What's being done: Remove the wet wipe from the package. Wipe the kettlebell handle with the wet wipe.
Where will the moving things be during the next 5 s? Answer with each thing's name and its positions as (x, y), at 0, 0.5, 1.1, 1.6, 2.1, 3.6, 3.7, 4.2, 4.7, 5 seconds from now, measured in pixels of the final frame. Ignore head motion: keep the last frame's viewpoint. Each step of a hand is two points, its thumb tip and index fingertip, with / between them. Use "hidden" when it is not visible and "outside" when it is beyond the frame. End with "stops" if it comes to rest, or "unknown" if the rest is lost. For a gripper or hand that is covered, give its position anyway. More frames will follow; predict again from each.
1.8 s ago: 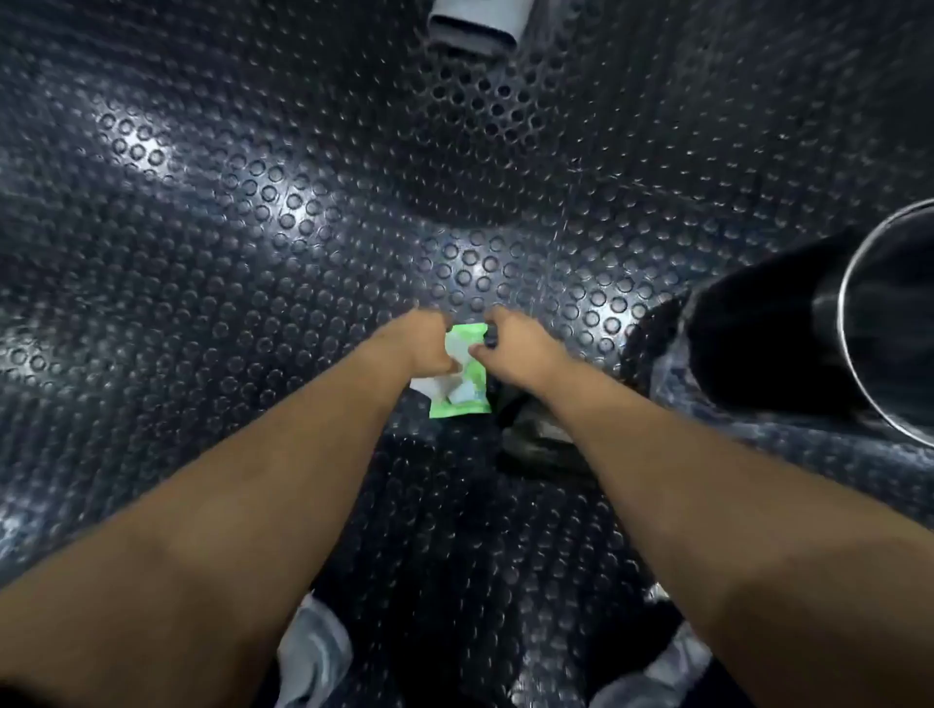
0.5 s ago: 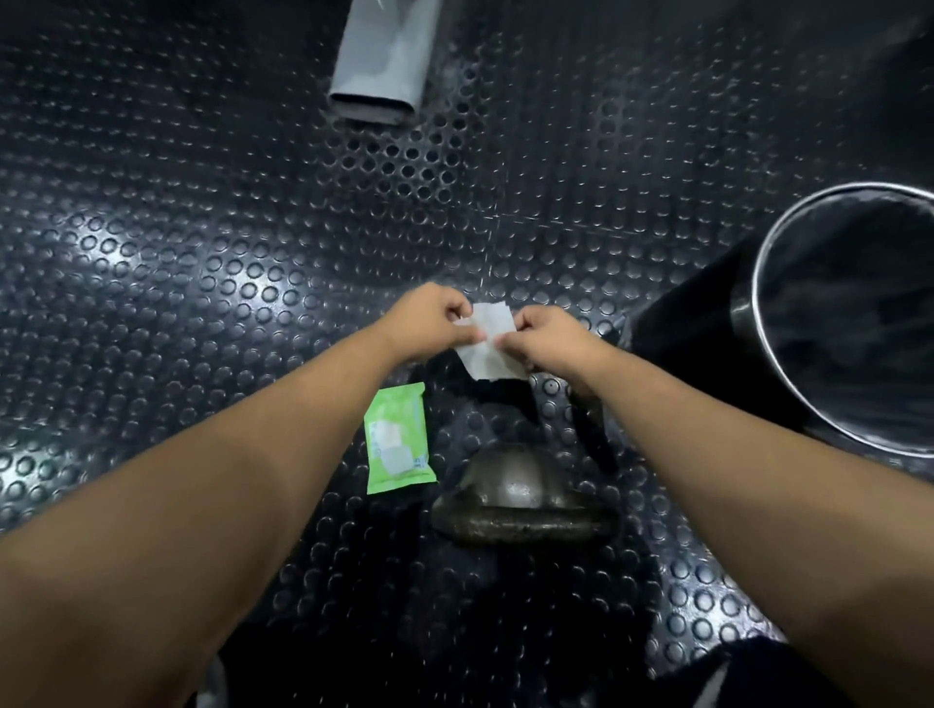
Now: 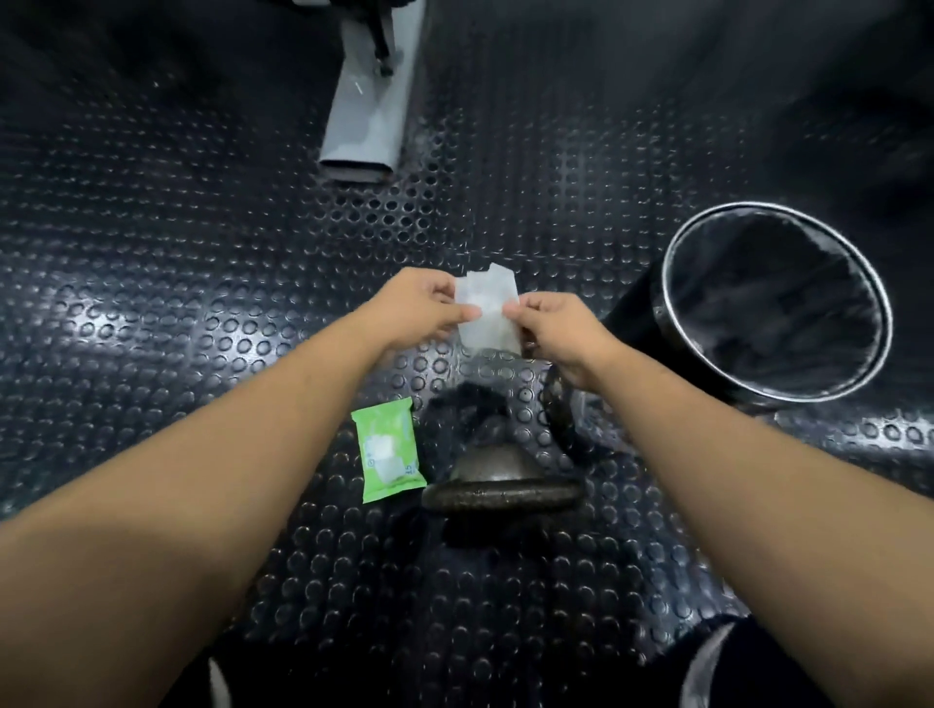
white wet wipe: (489, 309) (508, 230) hidden hidden hidden (571, 452) (576, 479) (576, 493) (579, 489) (563, 473)
black kettlebell: (501, 486) (501, 486) (501, 486) (501, 486) (501, 486) (522, 495) (522, 496) (514, 498) (514, 493) (512, 490)
left hand: (478, 319)/(470, 311) (534, 214)/(493, 201) unknown
right hand: (500, 307)/(506, 335) (530, 218)/(534, 229) unknown

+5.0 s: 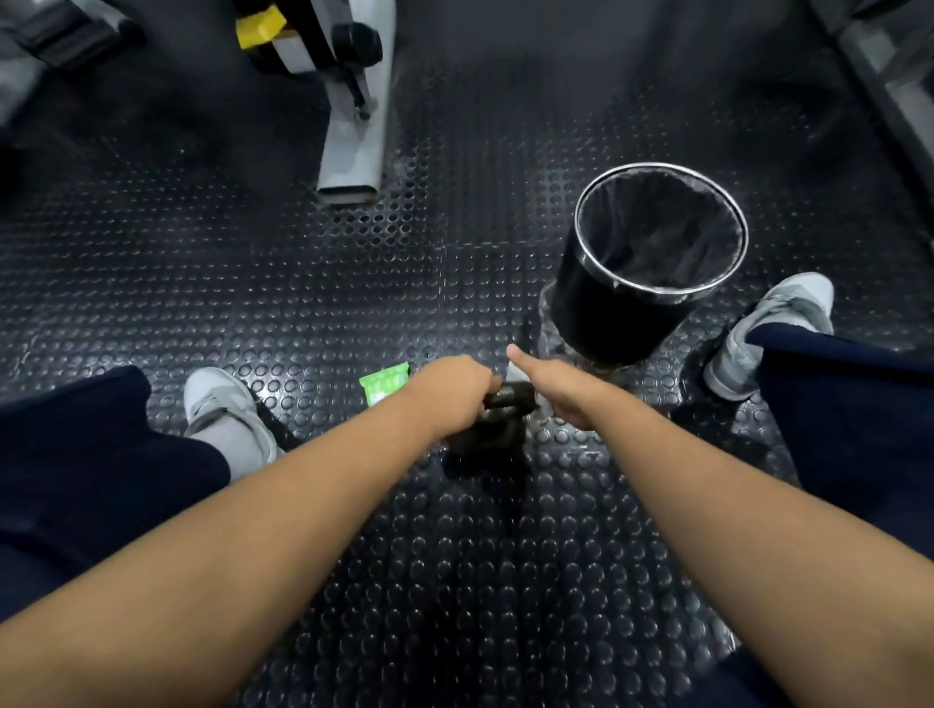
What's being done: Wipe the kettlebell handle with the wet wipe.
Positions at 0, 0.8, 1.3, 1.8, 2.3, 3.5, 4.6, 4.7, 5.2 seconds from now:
white wet wipe: (521, 380) (531, 390) (518, 378) (533, 384) (536, 402) hidden (537, 400) stops
left hand: (473, 397)/(484, 394) (479, 400)/(490, 395) (481, 398)/(495, 386) (478, 396)/(496, 380) (477, 396)/(499, 378) (477, 394)/(500, 370) stops
right hand: (504, 339)/(520, 367) (524, 355)/(506, 397) (510, 347)/(524, 383) (518, 321)/(521, 362) (526, 347)/(508, 400) (510, 345)/(522, 384) (510, 339)/(512, 384) (499, 339)/(519, 381) (539, 345)/(507, 390)

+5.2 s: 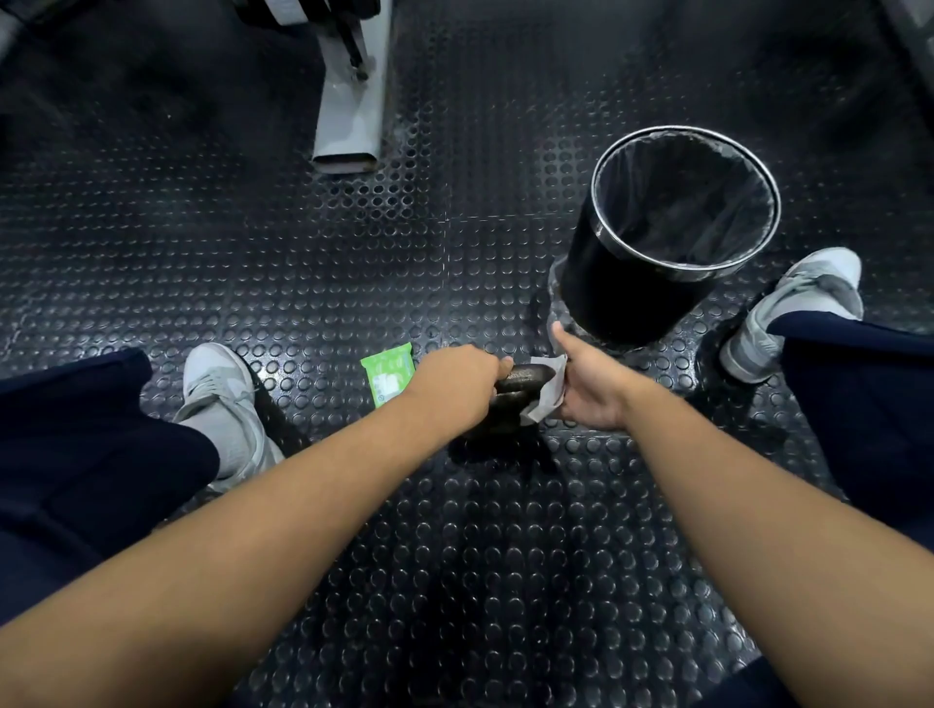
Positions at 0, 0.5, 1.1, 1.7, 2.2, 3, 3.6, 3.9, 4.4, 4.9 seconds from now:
white wet wipe: (547, 388) (543, 410) (547, 397) (544, 387) (543, 395) (551, 392) (553, 393) (553, 406) (555, 392) (560, 401)
left hand: (484, 373)/(510, 350) (485, 374)/(509, 350) (485, 376)/(508, 354) (484, 377)/(509, 357) (484, 372)/(512, 347) (488, 375)/(514, 352) (494, 380)/(518, 360) (489, 382)/(506, 372) (494, 378)/(511, 370) (496, 381)/(519, 364)
right hand: (551, 323)/(516, 371) (532, 328)/(511, 386) (504, 326)/(532, 356) (503, 314)/(533, 356) (527, 316)/(531, 361) (505, 320)/(535, 377) (497, 320)/(525, 378) (493, 336)/(514, 370) (495, 304)/(526, 371) (519, 314)/(539, 379)

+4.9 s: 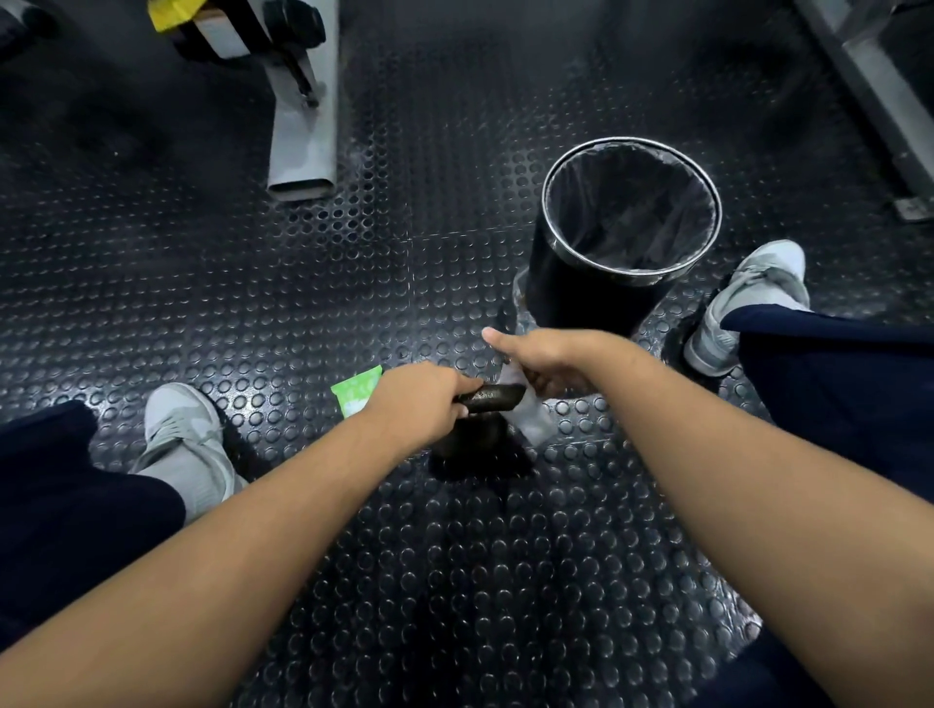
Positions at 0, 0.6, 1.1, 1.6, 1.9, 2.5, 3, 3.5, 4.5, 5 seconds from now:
white wet wipe: (530, 413) (537, 412) (521, 425) (518, 426) (531, 417) (520, 416) (525, 423) (518, 427) (538, 414) (494, 446)
right hand: (481, 331)/(508, 393) (487, 327)/(518, 390) (508, 341)/(504, 402) (471, 352)/(486, 399) (472, 329)/(506, 399) (463, 331)/(510, 406) (479, 336)/(509, 401) (478, 348)/(494, 392) (474, 350)/(496, 379) (540, 421)/(518, 427)

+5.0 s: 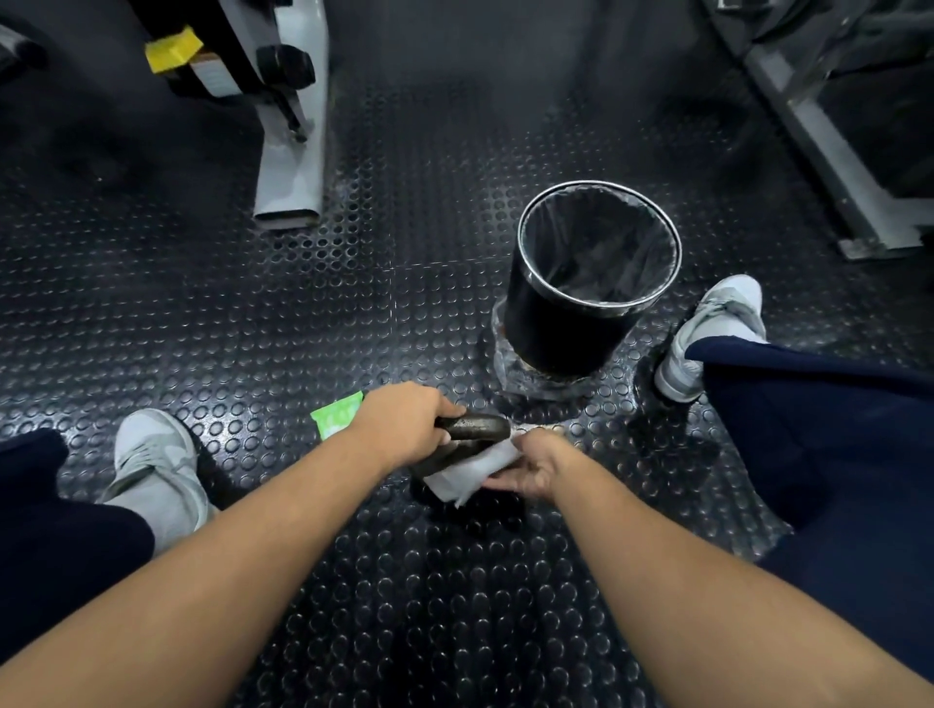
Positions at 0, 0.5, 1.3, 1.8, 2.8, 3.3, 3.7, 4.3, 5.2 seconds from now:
white wet wipe: (473, 472) (470, 442) (464, 460) (466, 448) (456, 448) (459, 455) (457, 460) (460, 461) (479, 436)
black kettlebell: (460, 442) (447, 447) (452, 440) (441, 449) (437, 447) (446, 440) (440, 441) (441, 441) (441, 450)
left hand: (452, 430)/(471, 400) (448, 424)/(466, 402) (443, 425)/(472, 396) (437, 425)/(457, 411) (435, 421)/(463, 405) (440, 422)/(460, 406) (442, 424)/(467, 403) stops
right hand: (517, 446)/(496, 452) (534, 376)/(506, 404) (524, 367)/(477, 401) (530, 358)/(491, 395) (511, 361)/(488, 388) (515, 353)/(481, 383) (517, 367)/(471, 399) (517, 373)/(480, 405) (506, 414)/(498, 423)

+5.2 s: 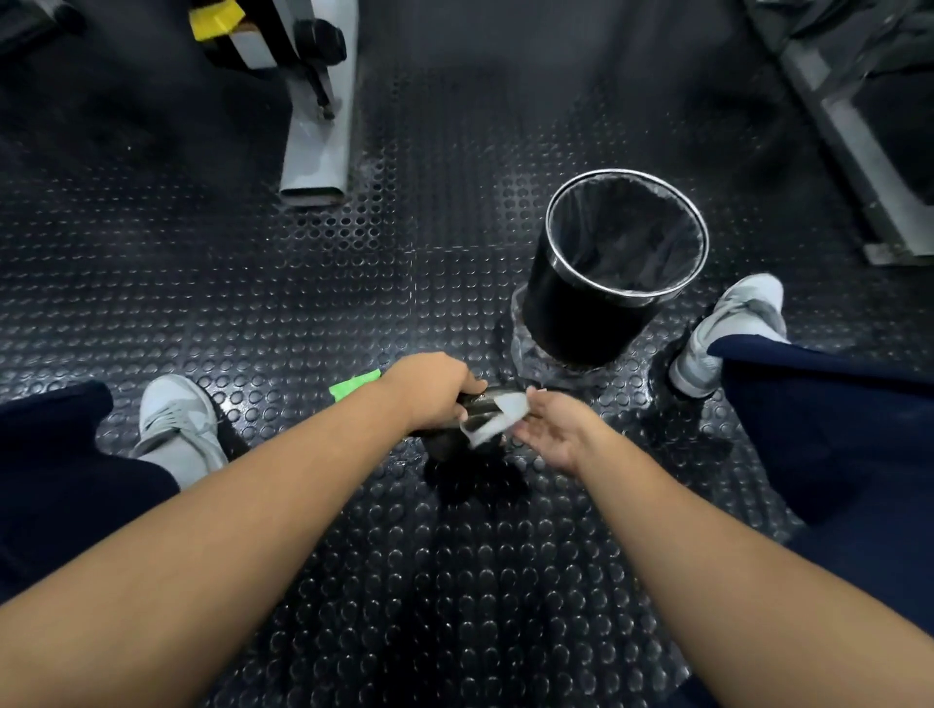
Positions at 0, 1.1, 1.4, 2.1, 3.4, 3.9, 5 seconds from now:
white wet wipe: (498, 416) (548, 261) (510, 286) (468, 441) (482, 389) (484, 387) (491, 410)
left hand: (465, 406)/(490, 378) (493, 256)/(495, 261) (475, 254)/(474, 268) (457, 420)/(458, 439) (516, 463)/(509, 436) (530, 447)/(527, 438) (546, 471)/(528, 425)
right hand: (526, 396)/(516, 404) (621, 183)/(598, 190) (574, 233)/(556, 228) (554, 392)/(535, 375) (520, 405)/(506, 372) (514, 406)/(502, 375) (513, 402)/(501, 373)

